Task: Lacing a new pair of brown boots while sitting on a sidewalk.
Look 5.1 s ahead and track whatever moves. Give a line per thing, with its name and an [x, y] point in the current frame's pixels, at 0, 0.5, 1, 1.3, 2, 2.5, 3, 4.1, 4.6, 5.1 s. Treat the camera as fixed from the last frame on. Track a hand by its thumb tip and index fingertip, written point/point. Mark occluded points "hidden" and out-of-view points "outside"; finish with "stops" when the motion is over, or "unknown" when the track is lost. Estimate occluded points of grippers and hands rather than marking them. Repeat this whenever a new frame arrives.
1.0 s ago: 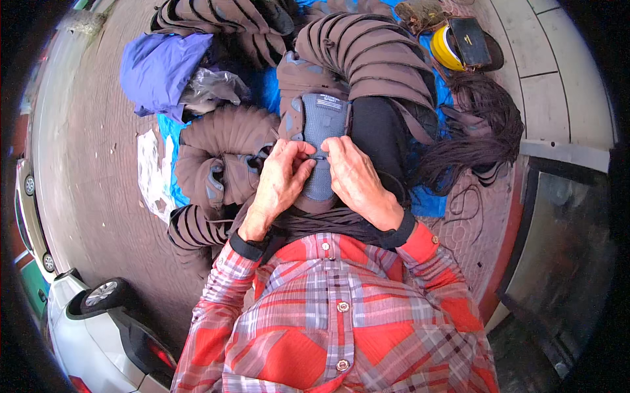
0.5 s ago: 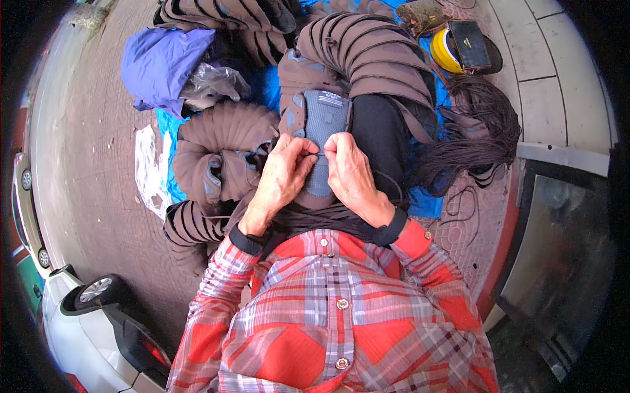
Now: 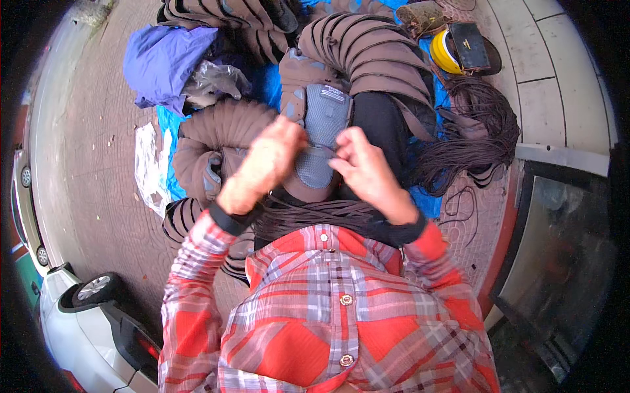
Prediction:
brown boot upper with blue mesh tongue: [317, 138] [317, 138] [317, 138] [317, 138] [315, 136] [313, 139] [308, 147] [307, 154] [309, 146] [306, 141]
brown bootlace: [319, 147] [315, 145] [318, 148] [322, 146] [333, 148] [331, 149] [330, 155] [336, 153] [329, 116] [316, 142]
left hand: [288, 138]/[288, 131] [84, 135]/[81, 135] [56, 235]/[56, 226] [81, 168]/[83, 160] [324, 141]/[325, 136] [329, 141]/[325, 149] [327, 145]/[324, 145] [334, 152]/[331, 145] [328, 100]/[328, 86] [289, 138]/[293, 130]
right hand: [337, 164]/[342, 150] [440, 220]/[437, 219] [504, 239]/[502, 237] [517, 231]/[517, 215] [342, 159]/[344, 158] [337, 157]/[341, 156] [342, 158]/[339, 154] [343, 153]/[351, 142] [331, 128]/[332, 125] [319, 124]/[318, 119]

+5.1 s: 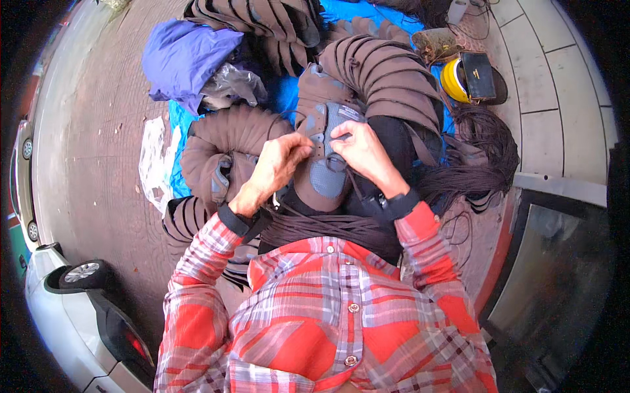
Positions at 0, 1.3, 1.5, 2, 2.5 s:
brown bootlace: [332, 157] [326, 163] [327, 164] [326, 165] [348, 166]
left hand: [307, 150]/[311, 143] [318, 159]/[312, 166] [316, 163]/[313, 168] [314, 158]/[313, 162] [325, 193]/[322, 183]
right hand: [337, 140]/[335, 136] [325, 157]/[325, 158] [326, 159]/[327, 160] [322, 157]/[323, 157] [384, 83]/[385, 81]

